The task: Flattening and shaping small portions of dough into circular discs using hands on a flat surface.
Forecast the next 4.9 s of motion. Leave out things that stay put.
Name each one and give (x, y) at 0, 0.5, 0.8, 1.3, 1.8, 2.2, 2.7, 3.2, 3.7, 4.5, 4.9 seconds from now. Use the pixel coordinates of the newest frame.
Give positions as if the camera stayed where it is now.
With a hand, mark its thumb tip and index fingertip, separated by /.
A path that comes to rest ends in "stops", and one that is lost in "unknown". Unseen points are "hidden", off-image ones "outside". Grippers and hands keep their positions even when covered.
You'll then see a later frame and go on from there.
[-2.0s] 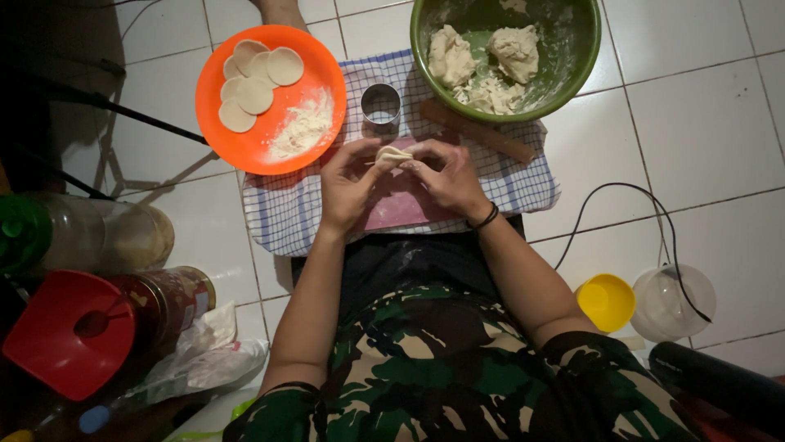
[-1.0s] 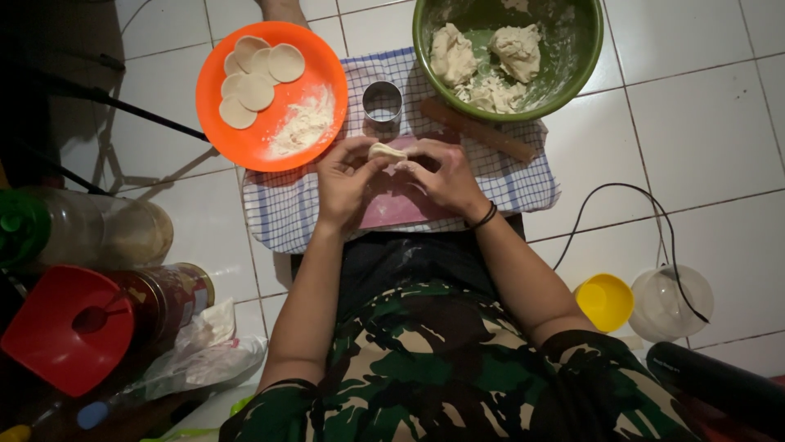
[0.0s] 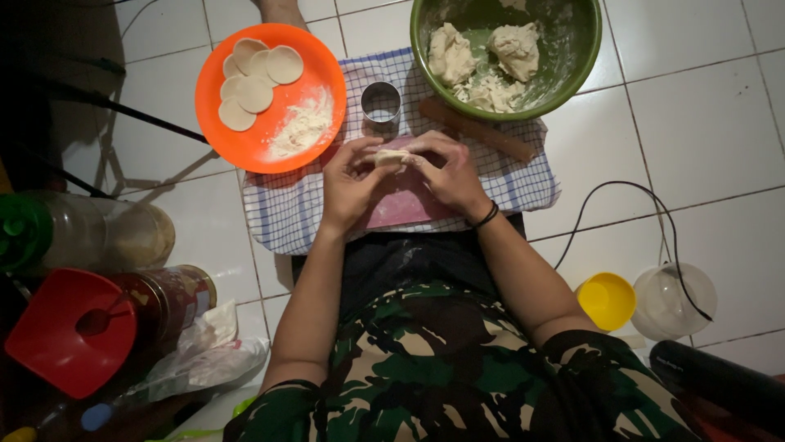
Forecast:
left hand: (401, 167)/(382, 135) (398, 170)/(381, 132) (400, 167)/(393, 141) (400, 172)/(384, 133) (400, 172)/(389, 141) (404, 178)/(395, 137) (401, 176)/(399, 135) (386, 158)/(373, 132) (397, 166)/(386, 141) (393, 173)/(398, 143) (390, 178)/(400, 146)
right hand: (406, 159)/(405, 154) (406, 161)/(407, 158) (402, 164)/(403, 160) (405, 160)/(406, 154) (402, 163)/(399, 155) (402, 163)/(402, 157) (399, 163)/(399, 157) (407, 154)/(404, 138) (403, 164)/(402, 154) (401, 166)/(400, 164) (393, 169)/(391, 160)

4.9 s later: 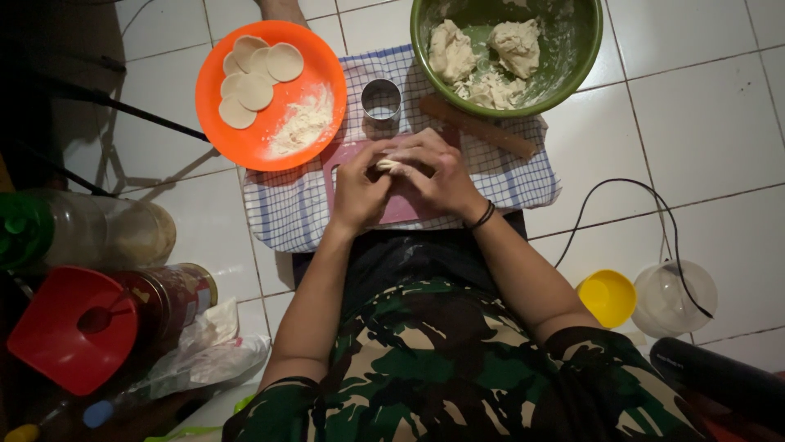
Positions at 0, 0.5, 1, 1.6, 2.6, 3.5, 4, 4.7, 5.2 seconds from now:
left hand: (390, 176)/(400, 143) (404, 174)/(403, 137) (403, 173)/(402, 138) (409, 169)/(402, 144) (399, 167)/(395, 157) (402, 167)/(397, 159) (397, 175)/(397, 169) (397, 176)/(400, 169) (397, 177)/(397, 163)
right hand: (392, 167)/(391, 158) (402, 159)/(402, 152) (403, 158)/(401, 152) (407, 158)/(405, 153) (408, 157)/(404, 155) (399, 156)/(397, 144) (402, 163)/(398, 158) stops

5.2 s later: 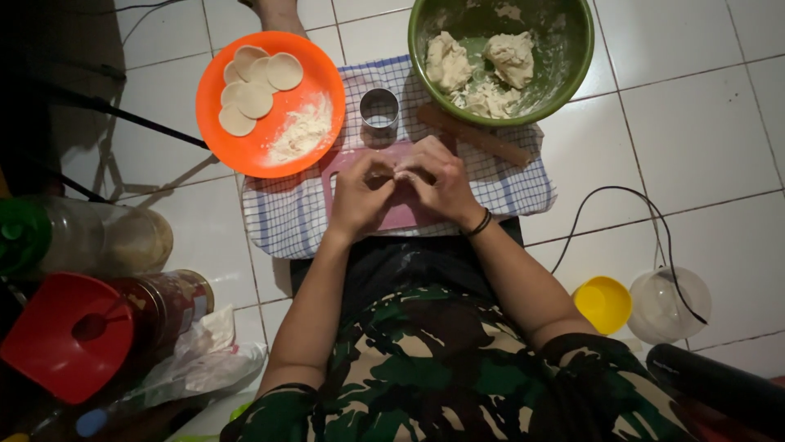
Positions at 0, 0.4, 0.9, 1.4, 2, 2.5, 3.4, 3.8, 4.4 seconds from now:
left hand: (397, 183)/(396, 169) (402, 182)/(391, 146) (407, 179)/(394, 146) (393, 170)/(386, 154) (395, 168)/(391, 170) (397, 166)/(388, 138) (394, 166)/(386, 156) (393, 164)/(386, 159) (399, 174)/(390, 150)
right hand: (397, 170)/(398, 167) (387, 178)/(385, 164) (389, 176)/(387, 160) (400, 171)/(398, 159) (403, 175)/(403, 171) (398, 171)/(400, 163) (400, 168)/(400, 163) (393, 171)/(388, 156) (397, 177)/(391, 133)

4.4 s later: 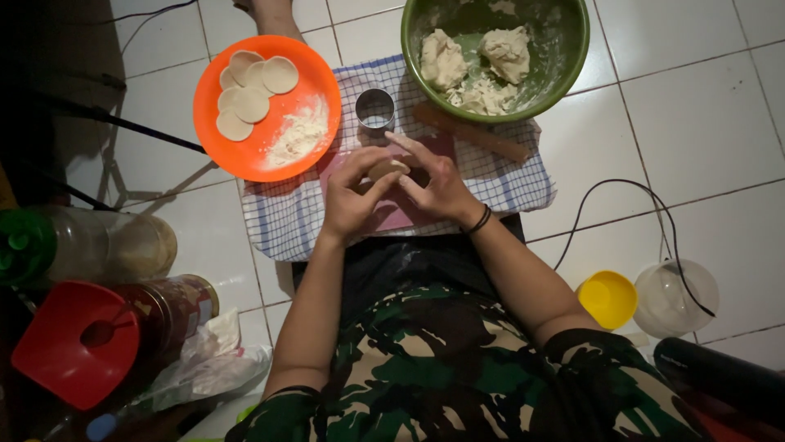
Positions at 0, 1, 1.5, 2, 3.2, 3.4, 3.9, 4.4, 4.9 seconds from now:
left hand: (396, 175)/(387, 152) (386, 171)/(389, 160) (382, 165)/(378, 141) (382, 166)/(379, 156) (383, 169)/(390, 160) (381, 165)/(390, 156) (385, 172)/(392, 166) (390, 175)/(398, 167) (388, 170)/(394, 157)
right hand: (395, 178)/(387, 135) (388, 182)/(373, 139) (380, 177)/(380, 130) (379, 179)/(378, 139) (382, 184)/(372, 136) (383, 187)/(376, 135) (379, 199)/(372, 138) (383, 193)/(373, 131) (384, 191)/(379, 129)

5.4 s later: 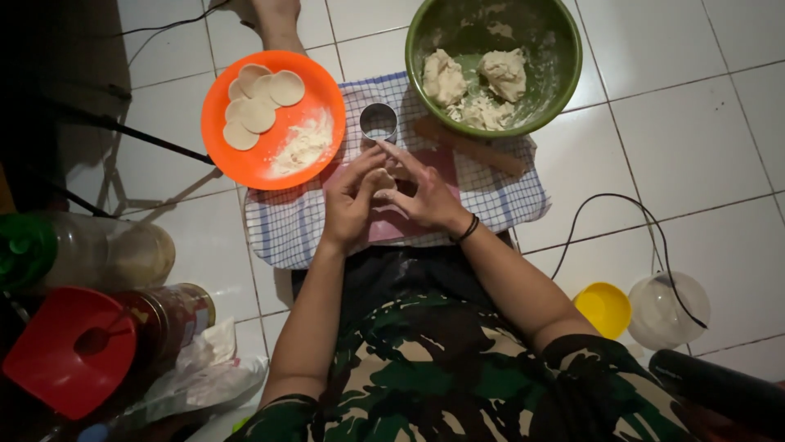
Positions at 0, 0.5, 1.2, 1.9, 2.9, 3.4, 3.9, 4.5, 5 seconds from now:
left hand: (379, 174)/(386, 158) (387, 177)/(382, 157) (388, 179)/(379, 159) (392, 186)/(387, 175) (388, 183)/(385, 172) (387, 177)/(385, 177) (388, 182)/(384, 177) (391, 184)/(385, 178) (392, 185)/(379, 170)
right hand: (378, 198)/(374, 141) (378, 185)/(381, 143) (390, 174)/(389, 170) (395, 171)/(397, 170) (395, 169)/(391, 168) (386, 177)/(385, 169) (393, 170)/(391, 169) (389, 172)/(386, 172) (391, 174)/(389, 165)

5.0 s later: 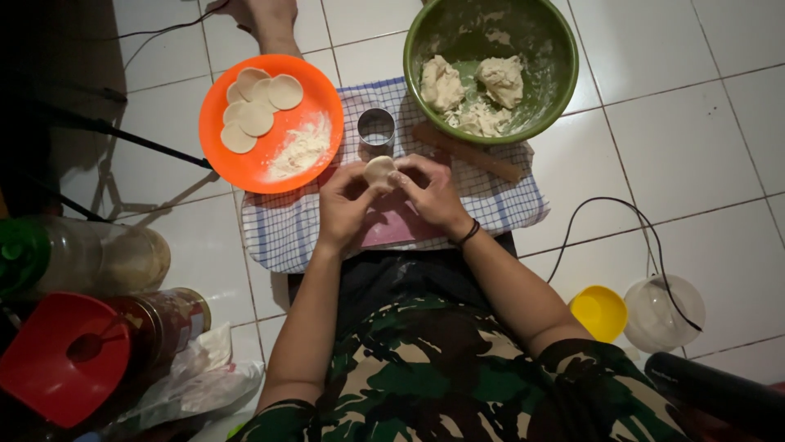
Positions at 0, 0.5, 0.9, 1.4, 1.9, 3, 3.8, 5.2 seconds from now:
left hand: (391, 187)/(379, 172) (392, 186)/(375, 160) (383, 179)/(363, 149) (385, 182)/(378, 163) (381, 177)/(378, 175) (381, 174)/(383, 174) (390, 173)/(388, 169) (363, 164)/(363, 157)

